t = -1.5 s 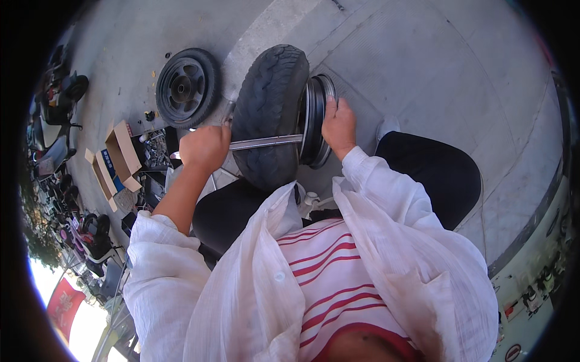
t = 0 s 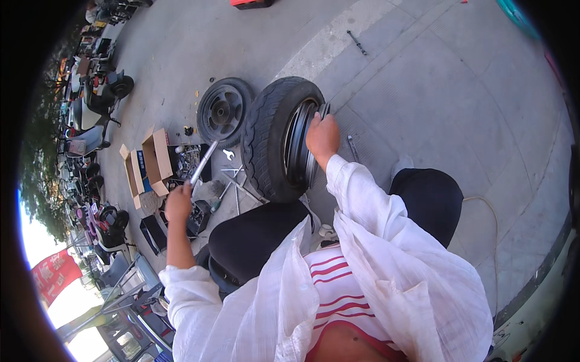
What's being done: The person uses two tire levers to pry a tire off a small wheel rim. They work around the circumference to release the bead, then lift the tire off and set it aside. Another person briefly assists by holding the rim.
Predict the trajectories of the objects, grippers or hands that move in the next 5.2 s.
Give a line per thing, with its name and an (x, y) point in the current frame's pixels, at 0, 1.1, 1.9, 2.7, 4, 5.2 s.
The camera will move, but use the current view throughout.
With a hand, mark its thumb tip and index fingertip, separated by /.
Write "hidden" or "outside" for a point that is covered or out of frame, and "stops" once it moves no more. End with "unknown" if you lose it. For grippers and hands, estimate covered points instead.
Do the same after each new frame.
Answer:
black rubber tire: (272, 138) (276, 110) (277, 112) (273, 122) (306, 133) (220, 154)
black and silver wheel rim: (304, 145) (307, 131) (299, 134) (309, 141) (366, 192) (340, 183)
chrome tire lever: (202, 166) (253, 186) stops
left hand: (189, 179)/(188, 190) (241, 120)/(232, 125) (235, 116)/(229, 119) (271, 118)/(237, 112) (280, 116)/(258, 109) (347, 182)/(338, 177)
right hand: (317, 113)/(322, 122) (275, 159)/(281, 152) (273, 163)/(277, 155) (292, 170)/(290, 165) (373, 205)/(357, 191) (355, 176)/(357, 165)

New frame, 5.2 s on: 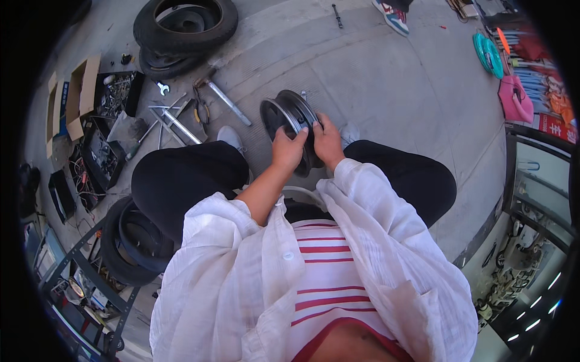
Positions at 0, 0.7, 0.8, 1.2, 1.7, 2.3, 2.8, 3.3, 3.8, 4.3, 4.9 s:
black and silver wheel rim: (292, 129) (287, 134) (289, 134) (291, 134) (295, 135) (292, 136) (286, 137) (289, 134) (291, 135) (293, 137) (298, 140)
left hand: (301, 128)/(287, 125) (319, 142)/(303, 129) (321, 142)/(305, 128) (328, 144)/(313, 130) (331, 147)/(318, 134) (331, 150)/(317, 139) (294, 126)/(295, 133) (321, 146)/(312, 147) (329, 150)/(320, 148) (332, 152)/(323, 150) (337, 159)/(330, 156)
right hand: (313, 121)/(316, 113) (316, 112)/(308, 106) (319, 114)/(311, 107) (325, 114)/(321, 108) (326, 113)/(324, 111) (309, 103)/(320, 108) (311, 118)/(313, 123) (315, 108)/(311, 104) (319, 110)/(318, 107) (319, 112)/(327, 110) (320, 107)/(328, 115)

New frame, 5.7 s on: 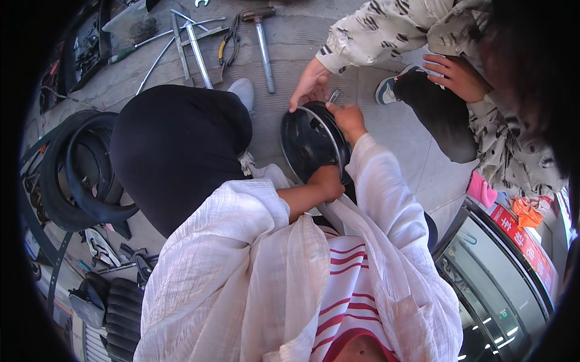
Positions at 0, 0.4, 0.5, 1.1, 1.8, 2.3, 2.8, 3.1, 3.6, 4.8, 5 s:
black and silver wheel rim: (314, 145) (326, 141) (328, 139) (379, 115) (523, 126) (527, 97) (535, 93) stops
left hand: (337, 189)/(334, 182) (330, 167)/(321, 166) (324, 152)/(316, 152) (323, 112)/(315, 108) outside outside (404, 43)/(403, 27) (415, 54)/(411, 46) (392, 100)/(385, 80) (374, 110)/(367, 86) (372, 109)/(366, 85)
right hand: (330, 104)/(335, 114) (345, 124)/(344, 131) (345, 130)/(343, 134) (350, 116)/(350, 121) (458, 56)/(459, 59) (428, 68)/(456, 56) (448, 204)/(456, 183) (441, 202)/(437, 189) (390, 152)/(396, 138) (382, 161)/(388, 145) (380, 160)/(386, 143)

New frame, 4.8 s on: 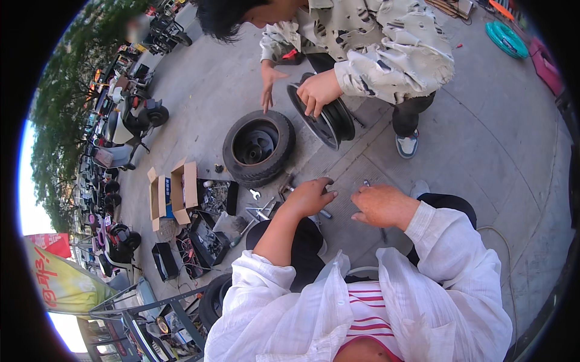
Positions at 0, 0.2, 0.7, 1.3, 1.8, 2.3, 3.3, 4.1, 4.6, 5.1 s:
black and silver wheel rim: (321, 111) (321, 111) (321, 111) (321, 111) (321, 111) (321, 111) (321, 111) (321, 111) (321, 111) (283, 104)

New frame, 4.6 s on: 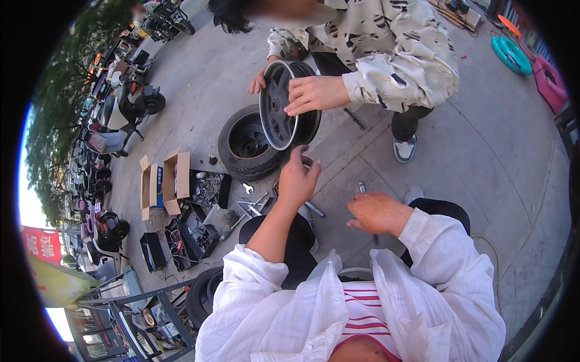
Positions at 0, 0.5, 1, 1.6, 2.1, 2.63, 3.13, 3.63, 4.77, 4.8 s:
black and silver wheel rim: (290, 104) (282, 103) (293, 104) (265, 142) (305, 193) (327, 186) (344, 183) (345, 186) (339, 191) (340, 191)
left hand: (319, 164)/(306, 150) (289, 140)/(271, 129) (302, 121)/(292, 116) (244, 148)/(249, 158) (258, 183)/(260, 195) (281, 164)/(286, 157) (307, 154)/(308, 162) (312, 163)/(317, 162) (322, 168)/(322, 164) (324, 168)/(324, 165)
right hand: (351, 225)/(357, 211) (349, 222)/(356, 210) (351, 215)/(358, 203) (333, 146)/(338, 132) (327, 177)/(328, 133) (342, 175)/(355, 133) (354, 176)/(372, 133) (353, 185)/(366, 139) (344, 195)/(352, 148) (343, 196)/(350, 150)

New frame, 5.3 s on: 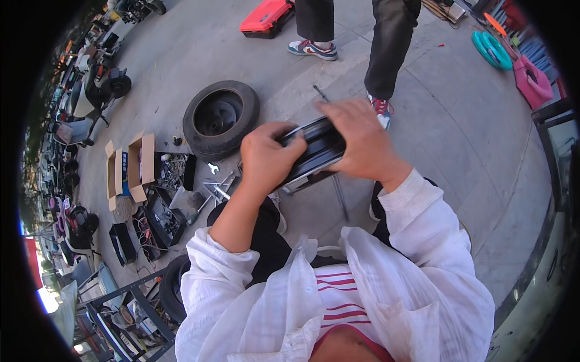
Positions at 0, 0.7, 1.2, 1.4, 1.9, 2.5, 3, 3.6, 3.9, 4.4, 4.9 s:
black and silver wheel rim: (314, 154) (305, 146) (312, 151) (315, 153) (301, 143) (301, 149) (315, 159) (312, 156) (298, 130) (305, 147) (311, 168)
left hand: (298, 136)/(291, 130) (251, 123)/(254, 134) (276, 128)/(275, 139) (295, 131)/(291, 141) (296, 122)/(295, 130) (302, 135)/(299, 142) (317, 149)/(311, 159) (309, 154)/(307, 172) (297, 119)/(304, 126) (315, 145)/(313, 147) (315, 166)/(313, 166)
right hand: (320, 159)/(326, 101) (317, 140)/(339, 96) (316, 155)/(337, 101) (320, 155)/(328, 102) (329, 132)/(320, 132) (318, 121)/(323, 126) (322, 114)/(328, 117) (316, 118)/(319, 127) (318, 114)/(327, 120) (313, 106)/(323, 115) (315, 111)/(320, 125)

